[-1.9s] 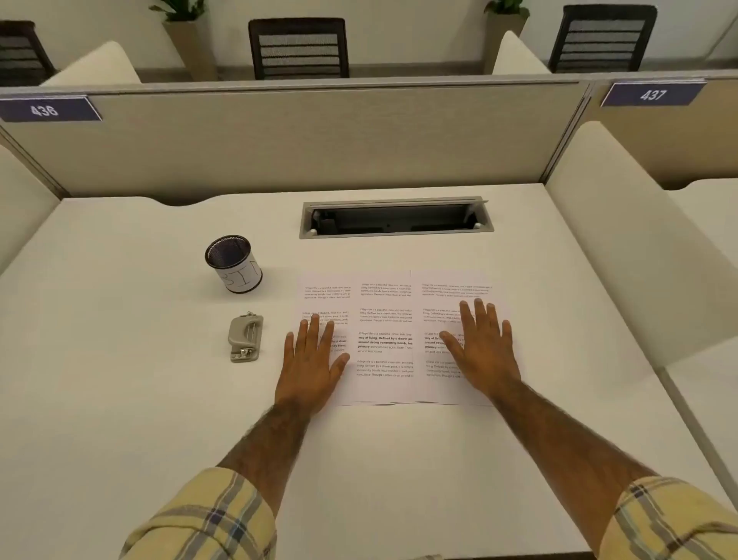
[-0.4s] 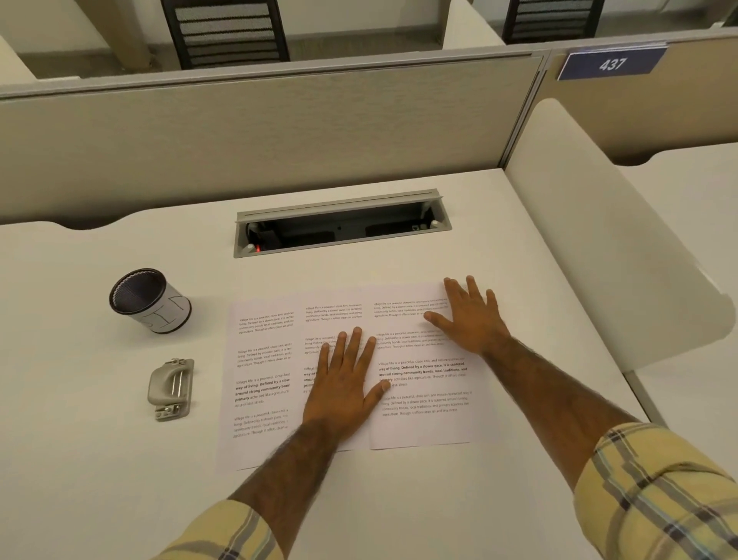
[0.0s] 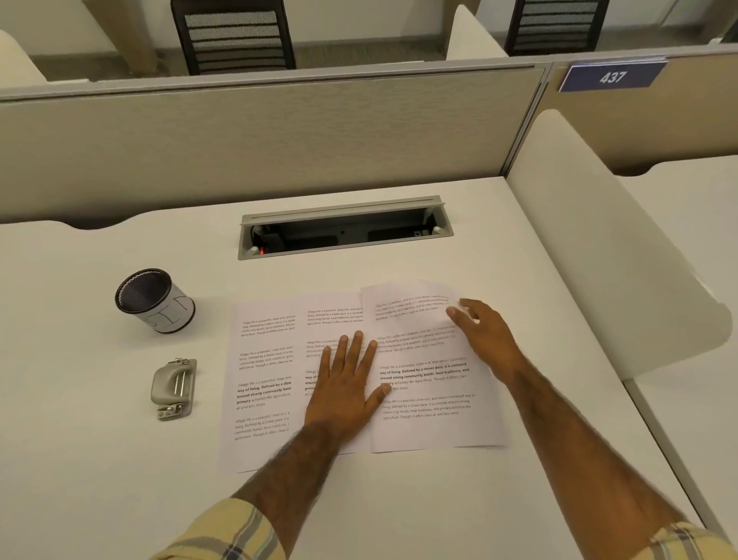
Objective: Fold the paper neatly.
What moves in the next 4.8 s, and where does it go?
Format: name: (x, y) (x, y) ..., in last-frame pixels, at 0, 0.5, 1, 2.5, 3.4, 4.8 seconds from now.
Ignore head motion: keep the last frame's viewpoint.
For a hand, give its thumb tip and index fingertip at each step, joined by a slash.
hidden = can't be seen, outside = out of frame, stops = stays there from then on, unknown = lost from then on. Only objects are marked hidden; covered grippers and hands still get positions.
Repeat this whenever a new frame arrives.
stack of printed paper sheets: (367, 372) (348, 373) (318, 373) (325, 381) (351, 385) (316, 388)
left hand: (386, 383)/(370, 340) (312, 390)/(293, 348) (316, 402)/(297, 356) (326, 407)/(303, 362) (338, 404)/(320, 359) (291, 413)/(268, 371)
right hand: (451, 313)/(463, 304) (451, 346)/(440, 345) (372, 334)/(385, 298) (372, 336)/(388, 302) (422, 347)/(418, 342) (316, 340)/(331, 302)

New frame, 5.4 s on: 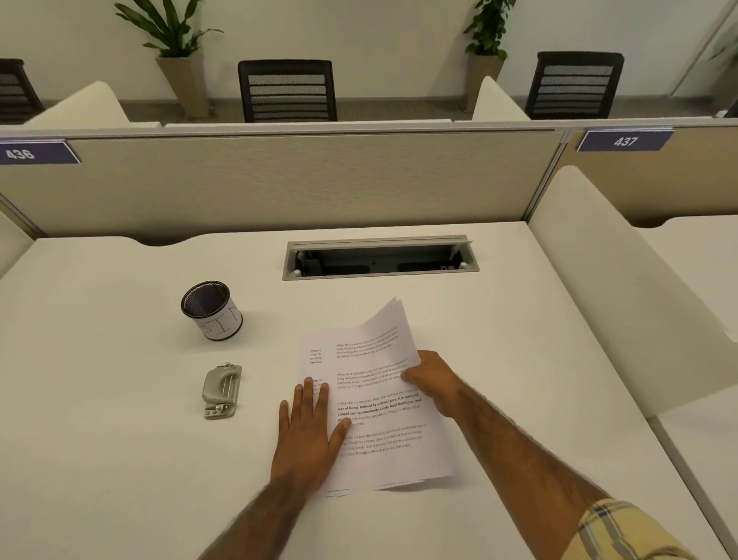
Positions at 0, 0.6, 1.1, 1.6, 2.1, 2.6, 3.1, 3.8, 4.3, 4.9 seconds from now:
stack of printed paper sheets: (371, 401) (392, 348) (392, 352) (394, 364) (393, 363) (390, 357) (387, 363) (409, 366) (382, 341) (393, 364)
left hand: (340, 416)/(317, 380) (343, 351)/(342, 341) (355, 355)/(353, 341) (359, 354)/(357, 337) (363, 346)/(358, 329) (357, 343)/(355, 326) (355, 336)/(351, 324) (389, 343)/(391, 337) (301, 335)/(292, 311) (334, 356)/(341, 345)
right hand: (408, 380)/(396, 367) (437, 340)/(435, 323) (432, 342)/(432, 321) (439, 333)/(447, 309) (443, 332)/(445, 313) (441, 333)/(439, 317) (439, 325)/(438, 317) (429, 319)/(421, 311) (470, 309)/(460, 296) (456, 354)/(456, 344)

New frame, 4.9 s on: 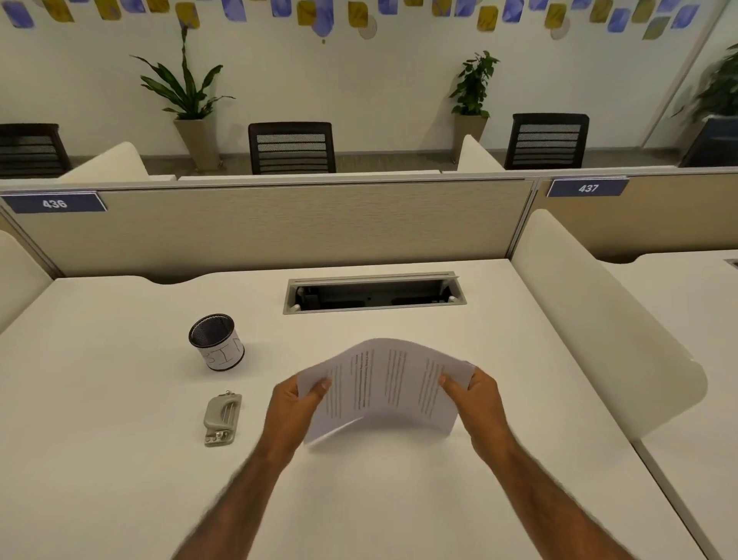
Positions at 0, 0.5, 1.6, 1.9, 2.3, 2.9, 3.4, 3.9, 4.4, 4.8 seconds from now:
stack of printed paper sheets: (383, 383) (385, 378) (378, 366) (378, 355) (380, 345) (379, 378) (376, 373) (375, 363) (368, 356) (368, 355)
left hand: (330, 376)/(336, 365) (335, 372)/(341, 365) (315, 319)/(250, 273) (332, 352)/(328, 332) (346, 348)/(349, 334) (354, 351)/(356, 341) (349, 353)/(350, 341) (345, 347)/(351, 342) (312, 329)/(280, 291) (297, 356)/(300, 346)
right hand: (441, 374)/(440, 365) (447, 371)/(444, 365) (418, 339)/(407, 339) (427, 348)/(417, 334) (425, 346)/(420, 331) (417, 355)/(415, 343) (414, 348)/(412, 338) (424, 332)/(438, 290) (433, 322)/(422, 328) (446, 345)/(438, 331)

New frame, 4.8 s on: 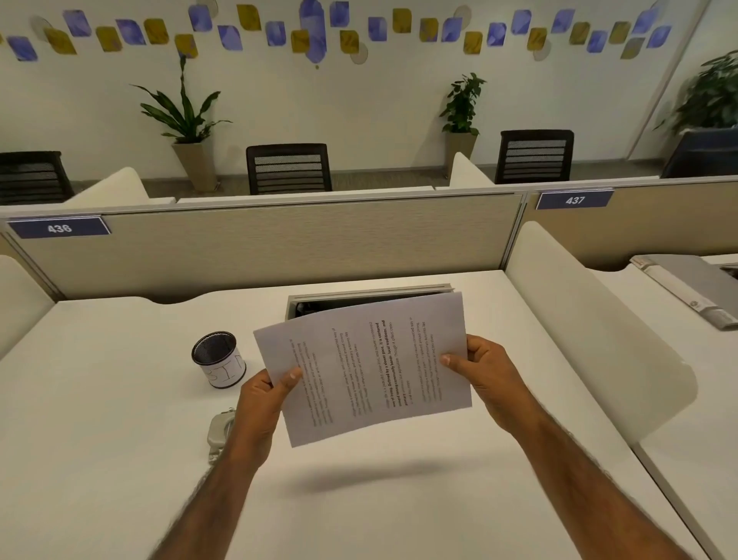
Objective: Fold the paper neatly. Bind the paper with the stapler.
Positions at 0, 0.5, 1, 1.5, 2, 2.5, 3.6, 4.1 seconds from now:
stack of printed paper sheets: (369, 366) (376, 362) (379, 399) (382, 395) (406, 397) (421, 414) (435, 424) (423, 429)
grey metal hole punch: (220, 434) (220, 434) (220, 434) (220, 434) (220, 434) (225, 434) (312, 419) (329, 428)
left hand: (299, 370)/(302, 360) (318, 376)/(317, 370) (325, 395)/(324, 388) (332, 367)/(343, 372) (329, 344)/(336, 338) (215, 421)/(209, 428) (305, 422)/(306, 421) (320, 431)/(322, 432)
right hand: (443, 355)/(435, 341) (442, 368)/(438, 352) (444, 380)/(438, 370) (443, 364)/(439, 352) (429, 350)/(425, 358) (459, 381)/(454, 386) (476, 401)/(472, 404) (464, 408)/(460, 411)

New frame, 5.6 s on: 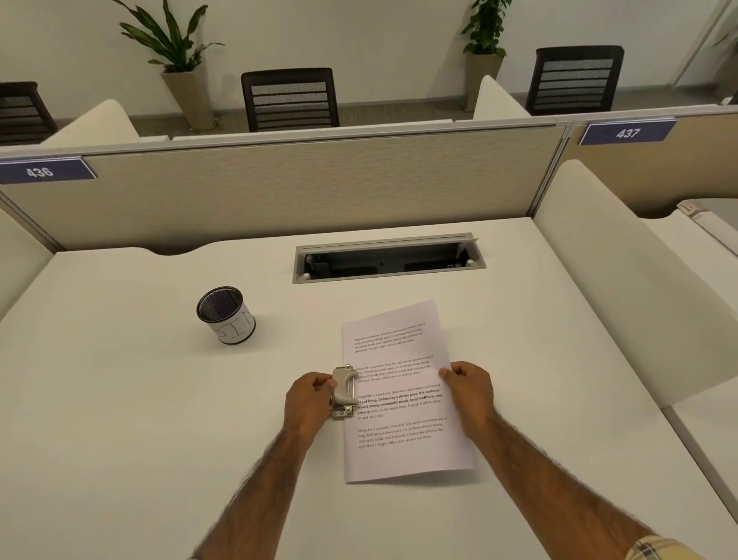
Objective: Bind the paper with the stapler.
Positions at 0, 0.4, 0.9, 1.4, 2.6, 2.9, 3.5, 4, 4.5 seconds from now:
stack of printed paper sheets: (401, 393) (402, 393) (402, 395) (402, 395) (402, 396) (403, 395) (406, 394) (427, 386) (448, 380)
grey metal hole punch: (344, 391) (344, 391) (344, 391) (347, 395) (350, 390) (350, 389) (347, 390) (293, 384) (254, 398)
left hand: (331, 383)/(334, 385) (325, 377)/(334, 384) (338, 343)/(314, 326) (344, 343)/(322, 323) (336, 354)/(322, 331) (342, 351)/(326, 334) (340, 376)/(338, 378) (283, 376)/(285, 373) (243, 388)/(246, 385)
right hand: (444, 375)/(443, 385) (444, 376)/(442, 384) (444, 377)/(442, 386) (443, 376)/(442, 384) (444, 381)/(440, 387) (446, 379)/(440, 381) (447, 377)/(443, 380) (470, 368)/(467, 371) (492, 366)/(489, 368)

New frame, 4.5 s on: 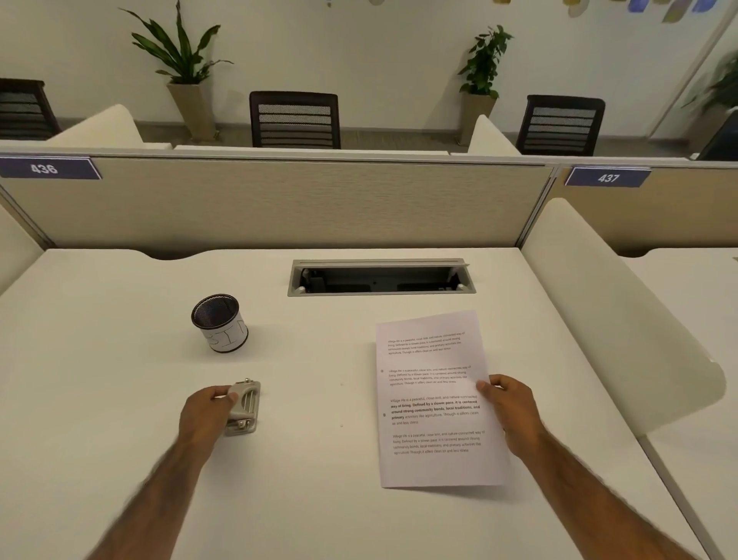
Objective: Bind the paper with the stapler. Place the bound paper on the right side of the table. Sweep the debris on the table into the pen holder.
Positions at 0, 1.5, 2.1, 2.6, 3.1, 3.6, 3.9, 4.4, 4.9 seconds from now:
stack of printed paper sheets: (437, 398) (490, 357) (489, 349) stops
left hand: (233, 397)/(235, 394) (447, 350)/(447, 350) (478, 357)/(454, 330) (481, 363)/(456, 333) (474, 392)/(455, 359) (428, 469)/(407, 425) (352, 487)/(323, 447) (319, 460)/(302, 416) (318, 435)/(304, 399)
right hand: (480, 387)/(477, 388) (529, 340)/(530, 342) (517, 342)/(526, 331) (509, 352)/(519, 335) (535, 384)/(548, 365) (495, 478)/(487, 460) (457, 496)/(449, 475) (382, 524)/(384, 493) (375, 431)/(374, 437)

